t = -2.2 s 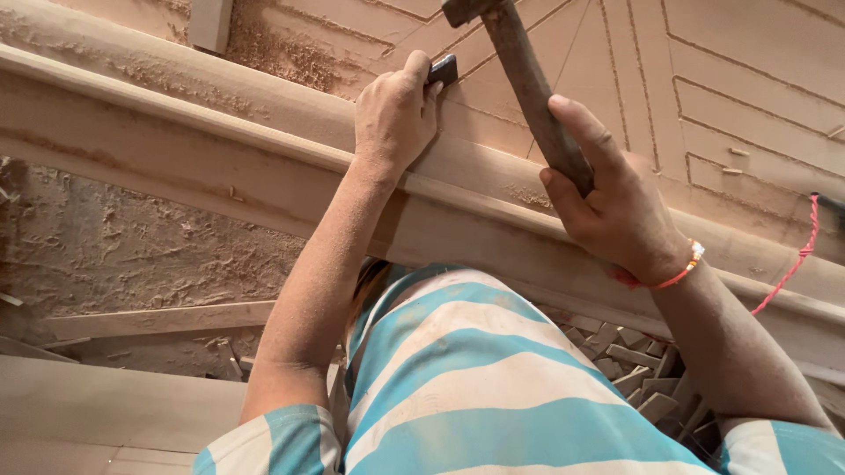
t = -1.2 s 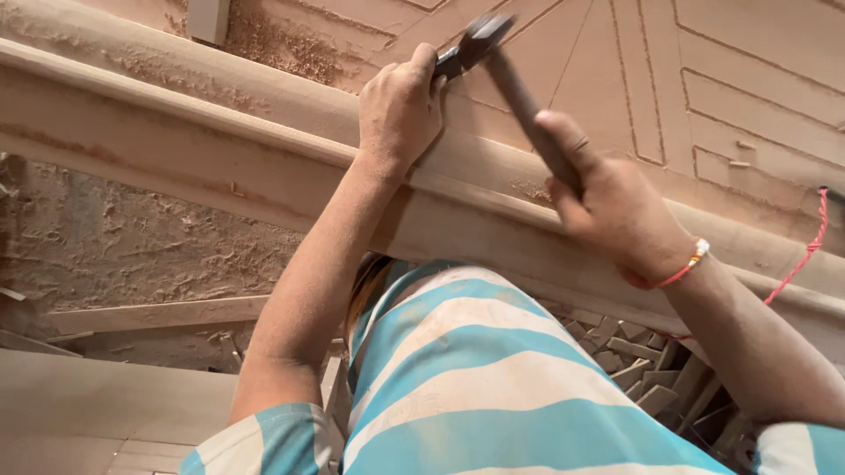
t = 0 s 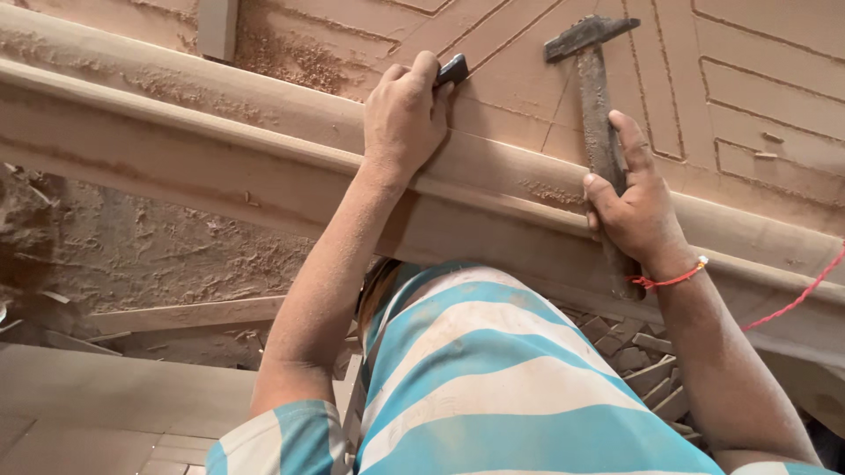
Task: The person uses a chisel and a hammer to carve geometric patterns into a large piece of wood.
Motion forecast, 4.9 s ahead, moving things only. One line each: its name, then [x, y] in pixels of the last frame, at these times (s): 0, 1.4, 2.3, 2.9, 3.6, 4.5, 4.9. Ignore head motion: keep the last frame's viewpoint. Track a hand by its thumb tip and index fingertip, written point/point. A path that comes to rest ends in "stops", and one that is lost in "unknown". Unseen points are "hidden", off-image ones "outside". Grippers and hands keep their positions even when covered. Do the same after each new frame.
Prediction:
flat dark steel chisel: [449, 71] [387, 29] [450, 72] [433, 64] [458, 69] [396, 22] outside
wooden-handled hammer: [598, 135] [600, 132] [548, 124] [627, 124] [597, 113] [690, 103] [826, 35]
left hand: [447, 81]/[430, 80] [404, 36]/[396, 42] [443, 80]/[431, 83] [429, 79]/[412, 63] [450, 77]/[438, 78] [402, 34]/[389, 35] outside
right hand: [587, 181]/[610, 112] [583, 190]/[614, 121] [554, 182]/[564, 110] [614, 159]/[647, 92] [589, 181]/[621, 105] [690, 153]/[736, 93] [790, 55]/[818, 41]

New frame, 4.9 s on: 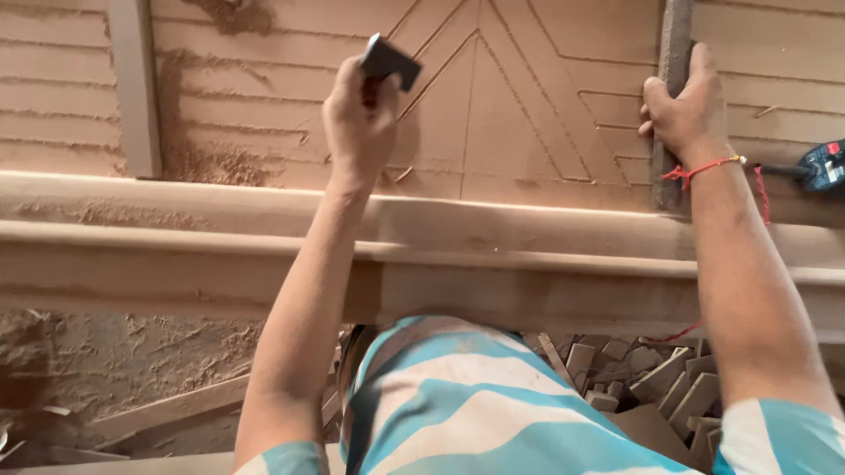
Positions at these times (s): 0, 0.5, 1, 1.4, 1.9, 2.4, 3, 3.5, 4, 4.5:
flat dark steel chisel: [388, 65] outside outside outside outside outside outside stops
wooden-handled hammer: [675, 59] [678, 30] [679, 16] outside outside outside outside outside outside outside
left hand: [389, 79]/[382, 70] outside outside outside outside outside outside stops
right hand: [651, 80]/[672, 64] [657, 56]/[673, 51] [659, 64]/[665, 58] outside outside outside outside outside outside outside

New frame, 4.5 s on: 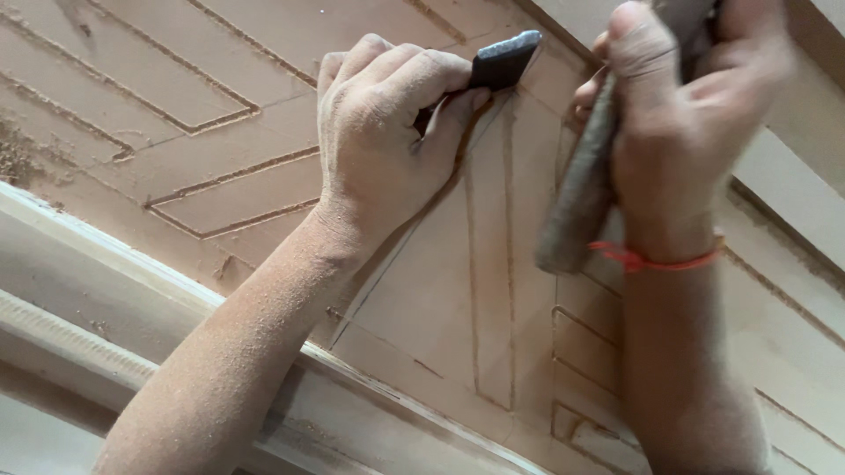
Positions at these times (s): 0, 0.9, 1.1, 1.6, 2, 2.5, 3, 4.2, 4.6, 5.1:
wooden-handled hammer: [603, 119] [684, 119] [682, 116] [682, 117] [681, 120] stops
left hand: [472, 93]/[462, 81] [474, 90]/[471, 65] [478, 87]/[471, 70] [472, 90]/[471, 71] [475, 88]/[468, 76] [473, 91]/[468, 80] [472, 89]/[469, 74] [478, 86]/[476, 70] [478, 85]/[479, 60] [484, 79]/[478, 59]
right hand: [646, 15]/[666, 4] outside/[673, 34] outside/[673, 31] outside/[674, 35] [703, 6]/[675, 39] [705, 6]/[673, 34] [704, 12]/[677, 39] [706, 21]/[673, 43] [698, 14]/[670, 37] [705, 29]/[671, 46]

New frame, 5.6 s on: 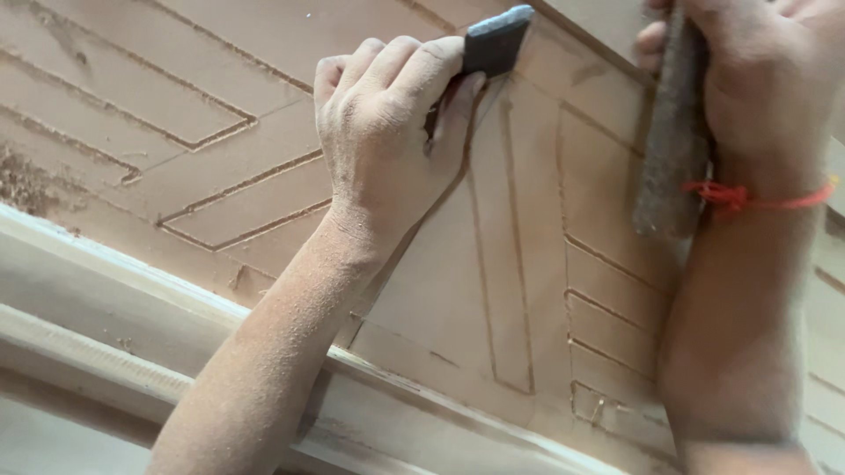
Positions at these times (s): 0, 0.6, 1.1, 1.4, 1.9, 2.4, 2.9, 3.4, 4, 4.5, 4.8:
flat dark steel chisel: [492, 45] [491, 49] [494, 52] [490, 60] [490, 64] [490, 62] [490, 56] [481, 55] [488, 57] stops
wooden-handled hammer: [676, 99] [677, 108] [675, 111] [765, 193] [780, 193] [702, 194] [829, 228] [697, 249] outside [739, 256] [667, 244]
right hand: outside/[675, 11] outside/[677, 13] [693, 10]/[673, 27] [754, 112]/[735, 143] [726, 262]/[741, 247] [740, 248]/[767, 195] [765, 292]/[834, 157] [669, 316]/[727, 222] [722, 288]/[801, 152] [694, 309]/[776, 185] [634, 305]/[697, 225]

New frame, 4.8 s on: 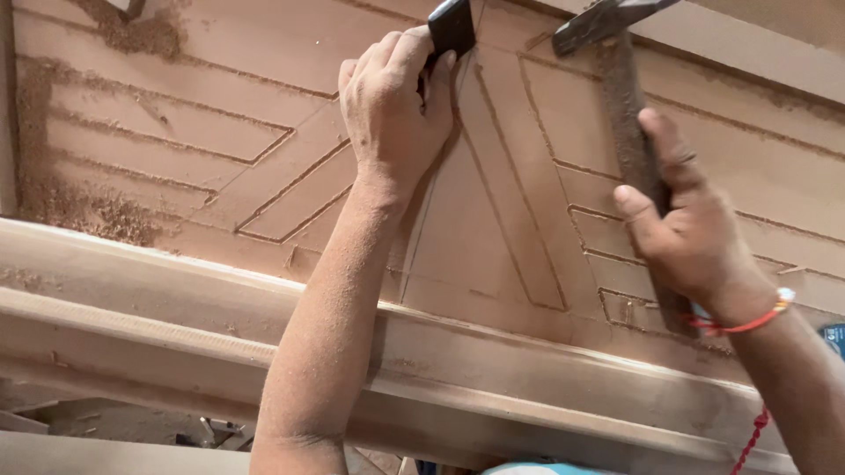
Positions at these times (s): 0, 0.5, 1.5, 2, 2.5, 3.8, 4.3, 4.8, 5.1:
flat dark steel chisel: [450, 29] [461, 38] [450, 35] [441, 27] [458, 27] [463, 5] [510, 47] [504, 43] [511, 42]
wooden-handled hammer: [631, 139] [623, 120] [617, 155] [616, 148] [622, 121] [669, 136] [678, 244] [608, 310] [579, 301]
left hand: [446, 53]/[431, 37] [450, 56]/[441, 41] [434, 43]/[416, 48] [439, 47]/[426, 47] [443, 52]/[439, 27] [447, 21]/outside [484, 31]/[500, 18] [483, 31]/[493, 9] [486, 27]/[509, 12]
right hand: [622, 199]/[648, 115] [622, 188]/[642, 103] [608, 213]/[637, 132] [605, 207]/[637, 131] [603, 180]/[659, 83] [642, 177]/[699, 106] [667, 236]/[645, 263] [626, 247]/[608, 246] [520, 304]/[505, 314]

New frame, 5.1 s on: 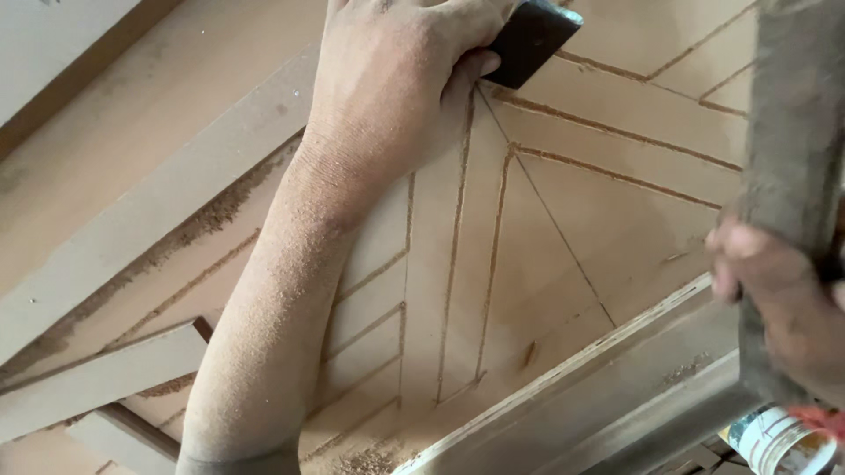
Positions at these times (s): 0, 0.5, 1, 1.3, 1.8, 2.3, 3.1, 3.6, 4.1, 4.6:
flat dark steel chisel: [529, 42] [529, 39] [530, 44] [521, 49] [527, 53] [533, 51] [524, 72] [516, 95] [468, 123] [494, 71]
wooden-handled hammer: [795, 165] [745, 168] [740, 160] [699, 177] [756, 174] [786, 179] [766, 183] [782, 272] [631, 231] [709, 217]
left hand: [484, 55]/[501, 20] [480, 51]/[511, 1] [479, 59]/[492, 31] [482, 61]/[492, 31] [485, 63]/[485, 35] [477, 60]/[490, 31] [481, 75]/[493, 58] [476, 94]/[485, 76] [463, 95]/[478, 80] [420, 41]/[439, 29]
right hand: [730, 224]/[712, 240] [718, 271]/[804, 143] [706, 269]/[718, 222] [707, 271]/[705, 265] [721, 261]/[722, 243] [737, 254]/[734, 241] [696, 305]/[811, 197] [668, 332]/[687, 303] [633, 299]/[657, 223] [693, 266]/[735, 178]

